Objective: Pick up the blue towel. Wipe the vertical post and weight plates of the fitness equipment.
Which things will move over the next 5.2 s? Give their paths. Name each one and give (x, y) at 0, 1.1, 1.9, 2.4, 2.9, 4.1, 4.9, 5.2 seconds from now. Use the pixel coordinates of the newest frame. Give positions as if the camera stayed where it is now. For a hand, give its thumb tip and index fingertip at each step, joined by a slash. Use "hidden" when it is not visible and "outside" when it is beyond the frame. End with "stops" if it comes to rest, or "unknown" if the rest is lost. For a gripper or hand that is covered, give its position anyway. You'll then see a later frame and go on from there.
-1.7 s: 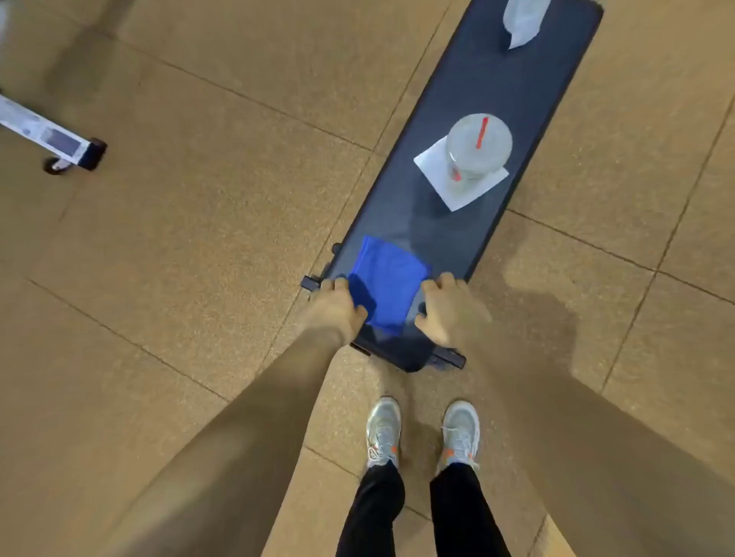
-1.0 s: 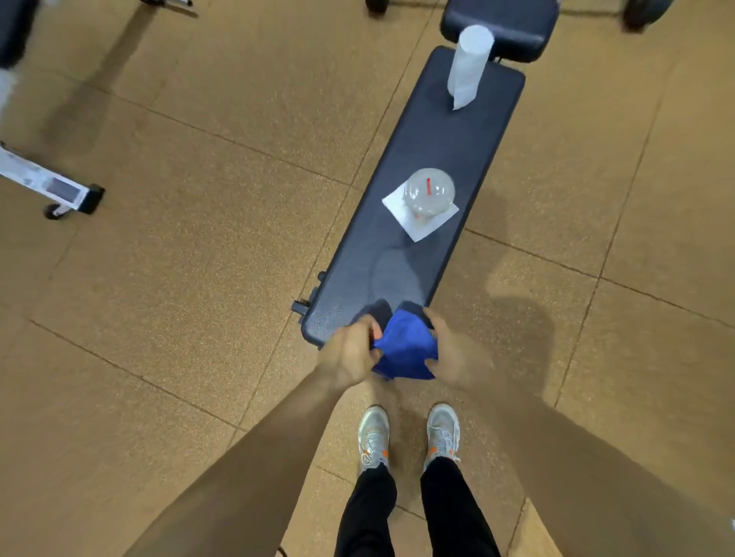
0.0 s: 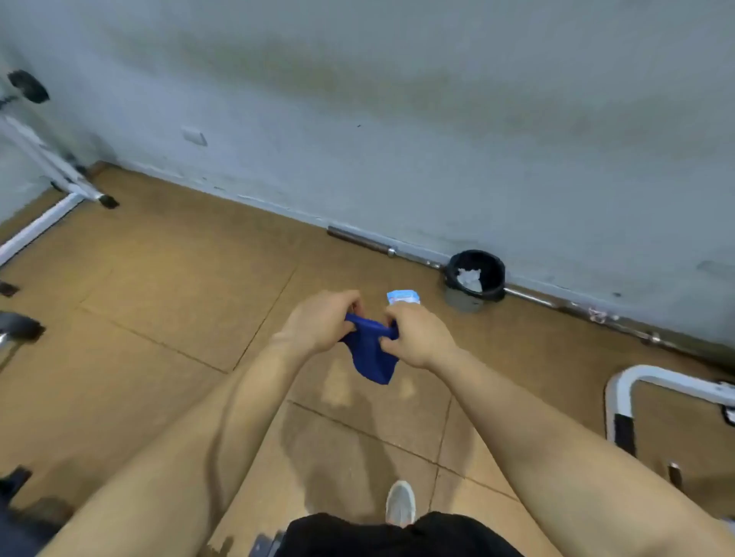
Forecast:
blue towel: (372, 349) outside outside outside outside outside outside outside
left hand: (348, 326)/(356, 319) outside outside outside outside outside outside outside
right hand: (388, 342)/(393, 336) outside outside outside outside outside outside outside

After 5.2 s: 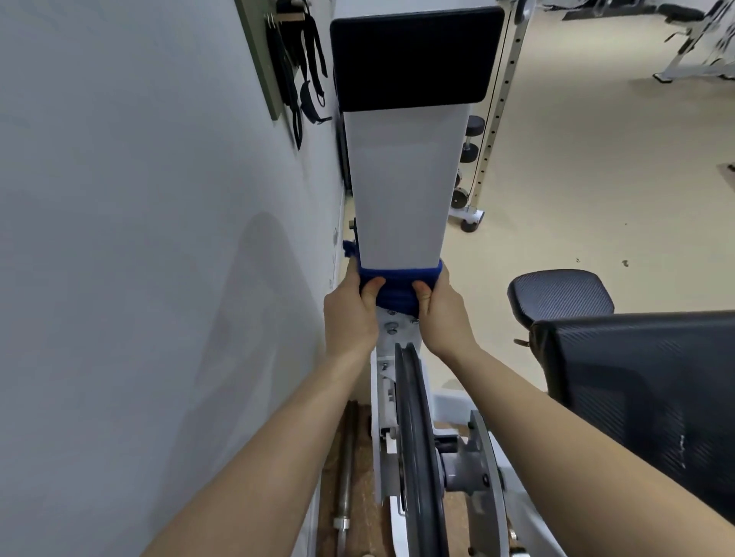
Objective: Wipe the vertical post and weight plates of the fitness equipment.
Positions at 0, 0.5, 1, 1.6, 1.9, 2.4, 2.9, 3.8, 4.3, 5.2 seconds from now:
blue towel: (397, 288) (400, 184) (395, 296) (371, 307) (361, 347) (367, 355) (360, 220) (355, 330) (357, 366) (359, 446)
left hand: (370, 276)/(369, 255) (361, 168)/(350, 140) (370, 284)/(372, 295) (358, 312)/(374, 329) (357, 368)/(376, 388) (354, 360)/(365, 382) (358, 236)/(346, 199) (357, 346)/(373, 354) (361, 382)/(374, 381) (361, 456)/(371, 443)
right hand: (418, 276)/(421, 252) (439, 151)/(436, 141) (416, 283)/(418, 280) (380, 313)/(367, 309) (372, 340)/(370, 346) (374, 342)/(371, 342) (384, 213)/(372, 197) (368, 334)/(354, 327) (353, 369)/(351, 367) (338, 448)/(363, 436)

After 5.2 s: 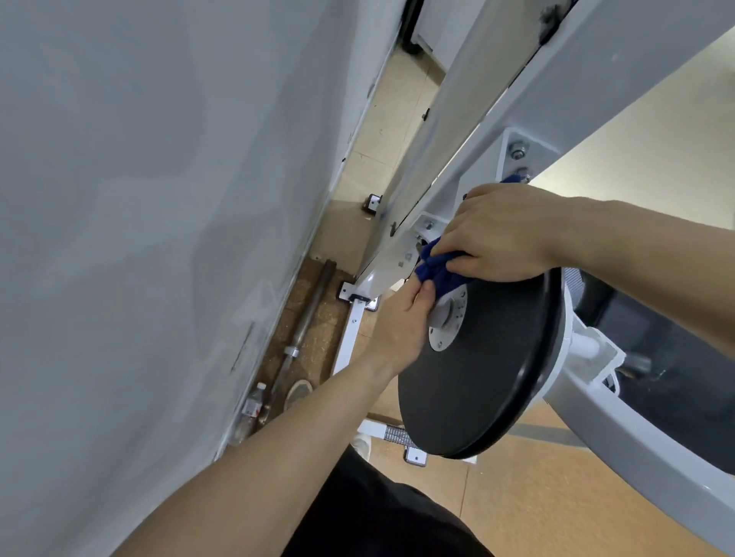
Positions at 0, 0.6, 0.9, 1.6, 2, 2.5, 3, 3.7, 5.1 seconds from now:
blue towel: (442, 266) (415, 308) (447, 288) (457, 248) (505, 148) (490, 123) (510, 128) (535, 111) outside
left hand: (433, 278)/(449, 271) (405, 317)/(420, 311) (431, 313)/(441, 301) (447, 258)/(459, 263) (483, 160)/(496, 173) (472, 143)/(476, 158) (478, 139)/(486, 148) (506, 111)/(514, 123) outside
right hand: (442, 255)/(446, 261) (416, 305)/(438, 299) (447, 279)/(449, 266) (458, 224)/(475, 241) (524, 118)/(508, 124) (538, 158)/(516, 119) (556, 119)/(539, 107) (584, 124)/(573, 108) outside

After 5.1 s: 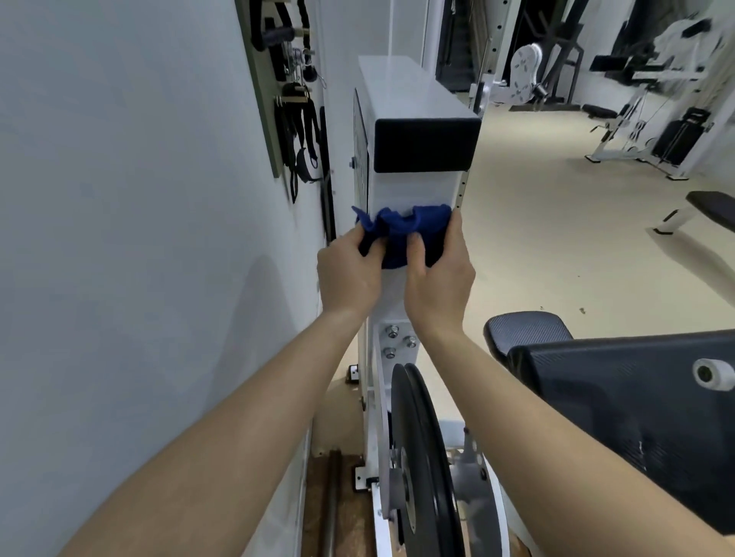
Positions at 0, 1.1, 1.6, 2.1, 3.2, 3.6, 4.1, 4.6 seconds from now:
blue towel: (401, 232) (330, 365) (302, 435) (342, 390) (371, 374) (372, 382) (373, 386) (374, 398)
left hand: (379, 235)/(386, 244) (302, 360)/(297, 390) (287, 426)/(289, 439) (326, 385)/(328, 386) (365, 362)/(369, 351) (367, 382)/(371, 368) (365, 382)/(367, 386) (369, 394)/(372, 390)
right hand: (417, 235)/(427, 216) (356, 346)/(351, 329) (322, 439)/(314, 442) (356, 392)/(365, 380) (351, 391)/(372, 379) (356, 404)/(374, 386) (365, 409)/(374, 386) (364, 422)/(377, 398)

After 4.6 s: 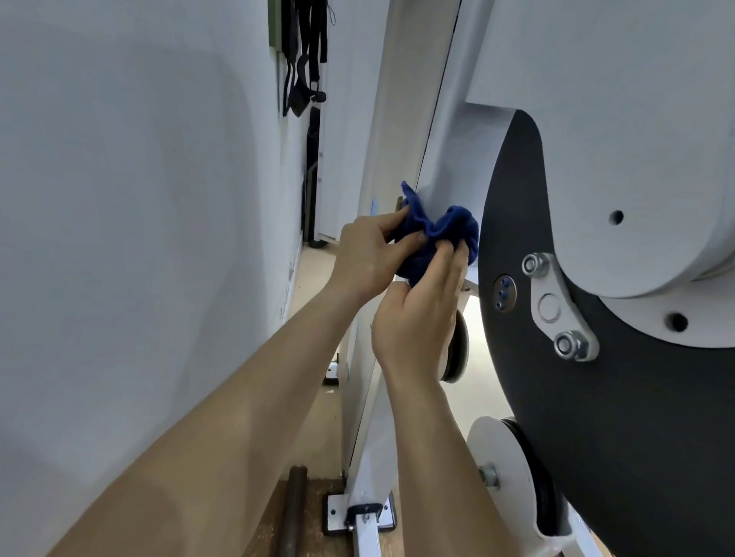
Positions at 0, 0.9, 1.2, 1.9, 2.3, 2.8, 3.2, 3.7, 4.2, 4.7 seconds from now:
blue towel: (436, 235) (407, 293) (395, 311) (397, 338) (390, 311) (392, 347) (393, 369) (398, 405) (400, 393) (402, 380)
left hand: (426, 233)/(430, 227) (396, 307)/(398, 322) (375, 310)/(381, 310) (395, 329)/(394, 326) (380, 303)/(378, 291) (377, 343)/(383, 323) (378, 374)/(382, 354) (386, 408)/(370, 373) (383, 391)/(368, 361) (383, 369)/(371, 342)
right hand: (414, 285)/(443, 235) (392, 334)/(411, 289) (388, 357)/(411, 311) (385, 389)/(407, 349) (376, 350)/(400, 310) (374, 393)/(391, 351) (376, 414)/(393, 376) (400, 423)/(426, 388) (416, 387)/(426, 372) (425, 374)/(429, 364)

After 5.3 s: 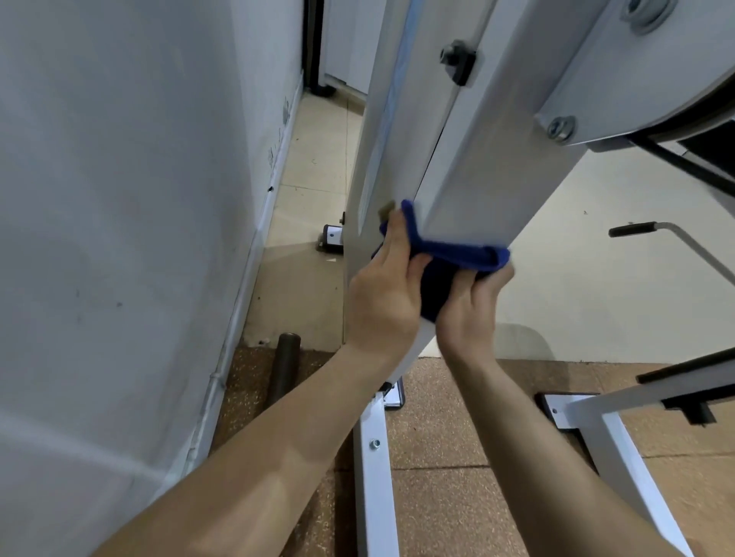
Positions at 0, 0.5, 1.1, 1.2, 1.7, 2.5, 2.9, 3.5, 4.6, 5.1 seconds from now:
blue towel: (442, 264) (401, 330) (374, 376) (378, 369) (376, 381) (329, 383) (345, 385) (349, 354) (370, 417) (376, 431)
left hand: (416, 248)/(397, 202) (385, 318)/(368, 285) (357, 370)/(352, 349) (361, 358)/(356, 339) (355, 373)/(354, 362) (328, 375)/(325, 363) (335, 372)/(333, 360) (346, 355)/(344, 339) (367, 417)/(355, 425) (364, 420)/(356, 431)
right hand: (472, 255)/(481, 245) (423, 322)/(435, 313) (383, 373)/(394, 363) (393, 363)/(401, 350) (392, 379)/(392, 374) (364, 400)/(353, 388) (383, 400)/(369, 395) (393, 396)/(379, 389) (381, 423)/(382, 452) (386, 432)/(392, 463)

